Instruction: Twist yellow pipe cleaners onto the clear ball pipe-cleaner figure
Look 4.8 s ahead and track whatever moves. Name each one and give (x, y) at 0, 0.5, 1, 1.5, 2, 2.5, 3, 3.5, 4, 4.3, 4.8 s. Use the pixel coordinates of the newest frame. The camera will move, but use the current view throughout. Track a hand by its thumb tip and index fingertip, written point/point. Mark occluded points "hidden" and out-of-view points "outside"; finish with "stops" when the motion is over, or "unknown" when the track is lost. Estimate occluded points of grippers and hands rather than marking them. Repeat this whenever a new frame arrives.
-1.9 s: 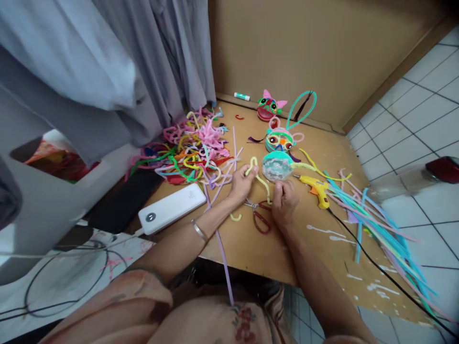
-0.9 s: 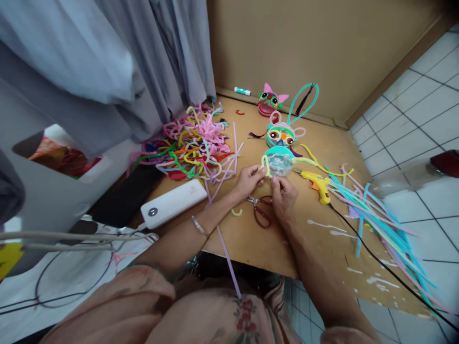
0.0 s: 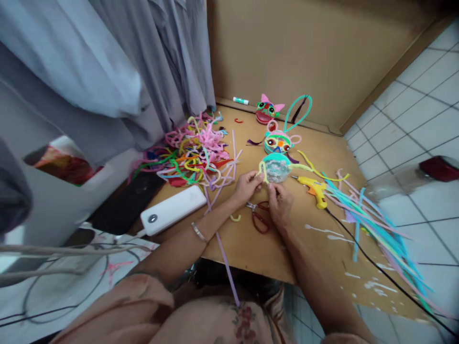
pale yellow pipe cleaner: (263, 172) (264, 172) (264, 172) (264, 172) (263, 171) (267, 175) (271, 175) stops

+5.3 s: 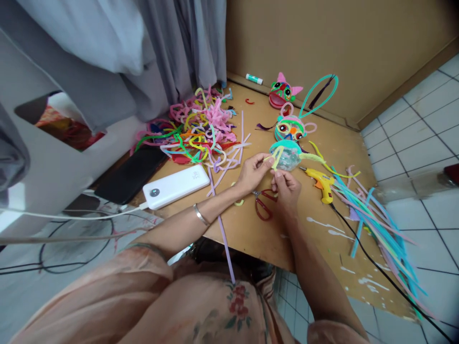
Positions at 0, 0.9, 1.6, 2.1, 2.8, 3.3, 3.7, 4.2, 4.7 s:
pale yellow pipe cleaner: (277, 158) (282, 162) (273, 156) (272, 159) (275, 157) (274, 159) (273, 175) (281, 169) (281, 166)
left hand: (277, 159)/(273, 162) (281, 167)/(277, 171) (274, 157)/(267, 167) (268, 153)/(268, 168) (280, 161)/(272, 169) (276, 161)/(267, 167) (272, 180)/(265, 184) (285, 176)/(275, 178) (283, 169)/(272, 178)
right hand: (277, 172)/(270, 173) (278, 173)/(276, 181) (274, 173)/(267, 174) (281, 170)/(272, 172) (285, 171)/(279, 174) (281, 175)/(275, 174) (283, 175)/(278, 175) (284, 174)/(281, 172) (281, 173)/(278, 174)

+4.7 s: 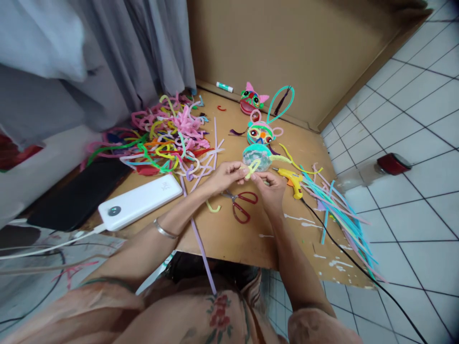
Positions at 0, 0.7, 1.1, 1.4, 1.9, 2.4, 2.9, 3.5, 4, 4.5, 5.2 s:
pale yellow pipe cleaner: (252, 168) (249, 175) (249, 174) (245, 176) (244, 175) (248, 168) (246, 167) (258, 186) (251, 169) (250, 171) (247, 173)
left hand: (252, 171)/(245, 180) (251, 173)/(245, 181) (250, 171)/(246, 177) (249, 167)/(246, 175) (250, 165)/(245, 172) (251, 169)/(247, 170) (247, 169)/(245, 169) (256, 189)/(253, 187) (252, 173)/(249, 165) (254, 172)/(249, 171) (250, 170)/(248, 175)
right hand: (252, 175)/(250, 176) (248, 180)/(250, 185) (249, 179)/(250, 183) (248, 183)/(248, 186) (246, 181)/(246, 185) (249, 175)/(247, 177) (254, 178)/(247, 178) (258, 177)/(258, 178) (251, 178)/(249, 178) (250, 176)/(246, 182) (248, 179)/(244, 182)

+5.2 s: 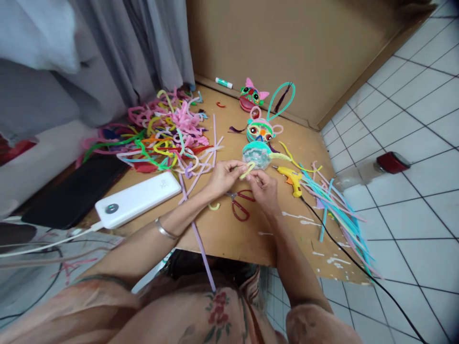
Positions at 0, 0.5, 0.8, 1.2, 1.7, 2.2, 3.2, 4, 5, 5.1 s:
pale yellow pipe cleaner: (247, 171) (246, 169) (246, 166) (243, 166) (249, 184) (249, 167) (243, 162) (251, 171) stops
left hand: (250, 168)/(248, 173) (251, 163)/(243, 176) (254, 171)/(247, 174) (244, 168)/(242, 171) (251, 191)/(245, 194) (254, 170)/(252, 173) (244, 163)/(240, 163) (255, 174)/(248, 172) stops
right hand: (248, 177)/(244, 180) (248, 176)/(243, 178) (249, 175)/(245, 177) (255, 174)/(251, 174) (251, 177)/(251, 180) (253, 172)/(251, 169) (253, 178)/(250, 179) (254, 173)/(253, 172) stops

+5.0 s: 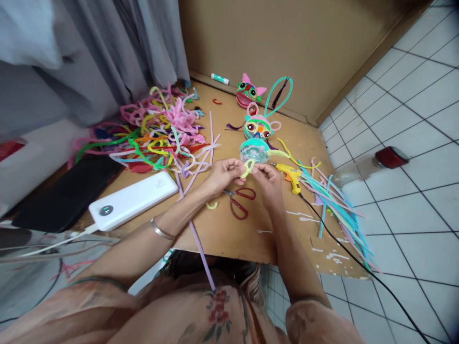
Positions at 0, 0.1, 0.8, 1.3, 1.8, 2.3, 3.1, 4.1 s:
pale yellow pipe cleaner: (247, 169) (247, 169) (247, 173) (244, 166) (247, 159) (247, 150) (245, 152) (243, 148)
left hand: (252, 170)/(244, 171) (253, 171)/(244, 172) (253, 174)/(246, 175) (248, 165)/(240, 167) (248, 160)/(241, 163) (245, 149)/(239, 154) (243, 153)/(238, 156) (240, 149)/(234, 153)
right hand: (252, 169)/(251, 171) (249, 171)/(250, 173) (252, 170)/(253, 170) (256, 167)/(254, 171) (261, 159)/(268, 157) (255, 153)/(263, 148) (271, 167)/(276, 160) (285, 169)/(289, 162)

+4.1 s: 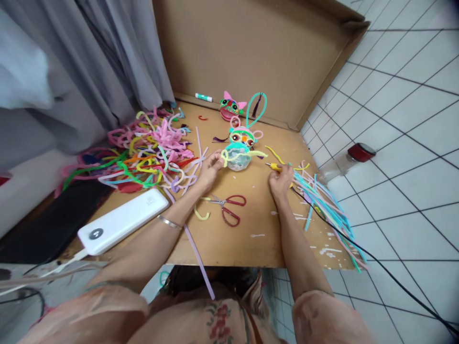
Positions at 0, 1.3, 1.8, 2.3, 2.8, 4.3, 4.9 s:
right hand: (271, 173)/(274, 166) (244, 161)/(248, 163) unknown

